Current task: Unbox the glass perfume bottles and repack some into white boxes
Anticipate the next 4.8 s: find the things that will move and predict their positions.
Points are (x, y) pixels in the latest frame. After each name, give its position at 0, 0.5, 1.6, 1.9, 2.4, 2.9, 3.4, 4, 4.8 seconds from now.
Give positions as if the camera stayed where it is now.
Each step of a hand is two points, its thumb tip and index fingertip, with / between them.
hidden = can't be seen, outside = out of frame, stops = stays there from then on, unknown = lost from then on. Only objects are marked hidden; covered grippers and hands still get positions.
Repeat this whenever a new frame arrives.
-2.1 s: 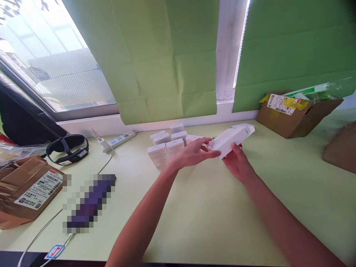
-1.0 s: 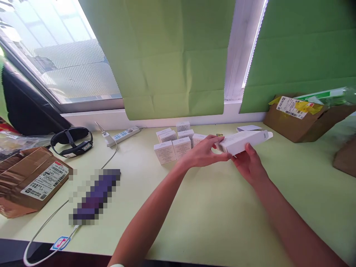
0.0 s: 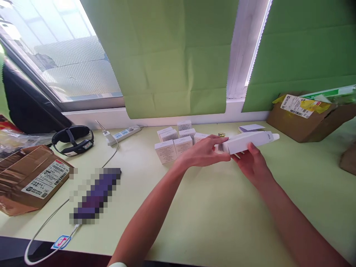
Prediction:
white perfume box with red label: (248, 142) (246, 142) (251, 112) (233, 127) stops
white printed perfume box: (200, 137) (200, 137) (200, 137) (203, 148) (213, 160) (207, 167) (208, 170) stops
left hand: (230, 156)/(234, 142) (236, 156)/(235, 141) (201, 135)/(206, 125) (204, 144)/(211, 136) (209, 151)/(208, 140) (199, 165)/(201, 157) (198, 163)/(201, 158) (196, 164)/(194, 161) (198, 165)/(195, 167)
right hand: (248, 142)/(245, 138) (251, 139)/(242, 138) (245, 106)/(245, 115) (231, 126)/(235, 122) (213, 170)/(208, 163) (215, 169)/(217, 148) (213, 182)/(213, 158) stops

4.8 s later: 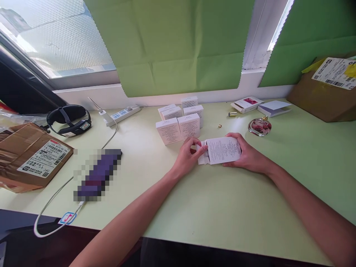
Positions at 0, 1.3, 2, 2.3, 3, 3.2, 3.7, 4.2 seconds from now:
white printed perfume box: (223, 150) (223, 145) (222, 146) (221, 148) (223, 148) (229, 147) (260, 157) (267, 87)
folded white cardboard insert: hidden hidden hidden hidden (202, 148) (207, 147) (219, 156) (218, 155)
left hand: (205, 146)/(202, 148) (206, 149)/(204, 147) (200, 154)/(202, 147) (201, 151)/(202, 149) (201, 145)/(201, 150) (197, 143)/(196, 148) (199, 151)/(197, 156) (201, 150)/(206, 143)
right hand: (225, 165)/(225, 138) (222, 160)/(228, 135) (222, 160)/(229, 135) (221, 162)/(226, 137) (223, 164)/(226, 138) (228, 162)/(230, 137) (266, 171)/(260, 145) (285, 99)/(291, 81)

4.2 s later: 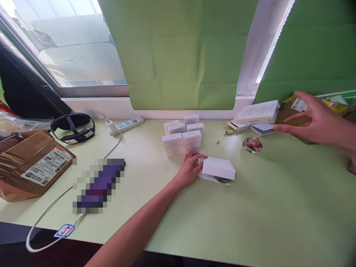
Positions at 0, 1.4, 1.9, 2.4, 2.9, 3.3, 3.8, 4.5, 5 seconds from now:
white printed perfume box: (257, 113) (220, 126) stops
white printed perfume box: (192, 142) (192, 142) (192, 142) (192, 142) (192, 142) (192, 142) (192, 142) (199, 140) (211, 169)
folded white cardboard insert: (217, 168) (203, 119) stops
round clear glass perfume bottle: (223, 180) (236, 168) (232, 167) (236, 159) (232, 161) (233, 157) (240, 151) (237, 148) (237, 147)
silver perfume cap: hidden (229, 155) (223, 154) (215, 133) stops
small silver spray nozzle: hidden hidden hidden (233, 147) (231, 148) (227, 134) (223, 141) (217, 152) (217, 152)
left hand: (203, 163)/(207, 157) (233, 159)/(233, 156) (224, 152)/(217, 156) (222, 146)/(220, 139) (231, 152)/(227, 156) (231, 138)/(223, 147) (216, 141)/(215, 134) (199, 137)/(202, 129) (201, 159)/(203, 153)
right hand: (271, 125)/(275, 111) (233, 168)/(224, 162) (228, 169)/(220, 164) (233, 158)/(227, 150) (228, 162)/(223, 156) (228, 157)/(225, 151) (235, 151)/(238, 145) (243, 152)/(244, 147) (223, 162)/(216, 160)

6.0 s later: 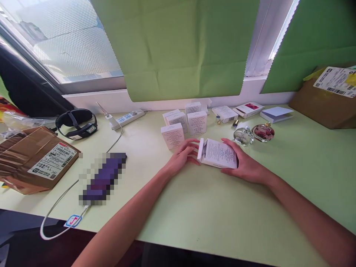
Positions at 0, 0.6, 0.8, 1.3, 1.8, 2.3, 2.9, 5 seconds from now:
folded white cardboard insert: hidden hidden hidden hidden hidden hidden (200, 151) (211, 155)
left hand: (197, 147)/(199, 143) (195, 152)/(204, 152) (195, 151)/(205, 149) (198, 154)/(207, 150) (201, 151)/(204, 144) (199, 161)/(205, 144) (202, 160)/(197, 151) (196, 154)/(202, 144)

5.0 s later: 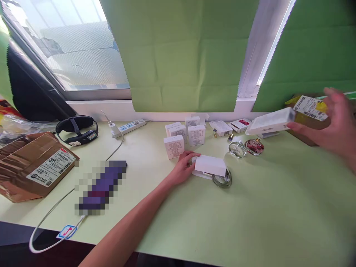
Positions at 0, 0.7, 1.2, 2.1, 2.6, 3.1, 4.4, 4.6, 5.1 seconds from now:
white printed perfume box: (196, 135) (196, 135) (196, 135) (196, 135) (196, 135) (196, 135) (196, 135) (196, 135) (206, 134)
folded white cardboard insert: (210, 166) (202, 163) (217, 123) (214, 130) stops
round greenish glass perfume bottle: (222, 178) (226, 178) (232, 176) (233, 162) (236, 165) (234, 165) (234, 162) (233, 160) (227, 156)
silver perfume cap: hidden (212, 181) (222, 162) (214, 135) (217, 146) hidden (218, 145) stops
left hand: (197, 164)/(201, 155) (194, 151)/(190, 159) (223, 132)/(221, 126) (216, 138)/(212, 145) (219, 147)/(216, 147) (228, 154)/(228, 157) (219, 148)/(212, 152) (215, 144)/(212, 137) (197, 134)/(200, 124)

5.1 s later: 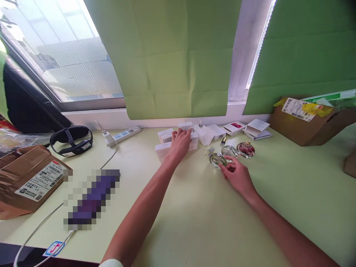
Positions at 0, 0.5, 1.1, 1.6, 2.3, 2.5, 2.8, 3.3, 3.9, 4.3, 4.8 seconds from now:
white printed perfume box: (192, 141) (196, 132) (215, 176) (215, 177) (215, 178) (215, 178) (215, 179) (214, 181) (211, 179) (215, 174) (217, 174)
round greenish glass perfume bottle: (218, 160) (212, 155) stops
left hand: (189, 140)/(192, 130) (193, 129)/(193, 119) (201, 171)/(203, 163) (200, 172)/(204, 162) (200, 177)/(205, 163) (201, 178)/(205, 163) (201, 177)/(207, 165) (203, 178)/(207, 168) (201, 175)/(205, 167) (195, 170)/(199, 168) (197, 173)/(204, 167)
right hand: (220, 163)/(222, 158) (220, 164)/(219, 157) (218, 178)/(215, 161) (216, 193)/(212, 165) (216, 193)/(211, 166) (217, 194)/(212, 166) (217, 195)/(211, 168) (214, 198)/(210, 169) (211, 193)/(209, 168) (213, 189)/(214, 164) (214, 188)/(215, 164)

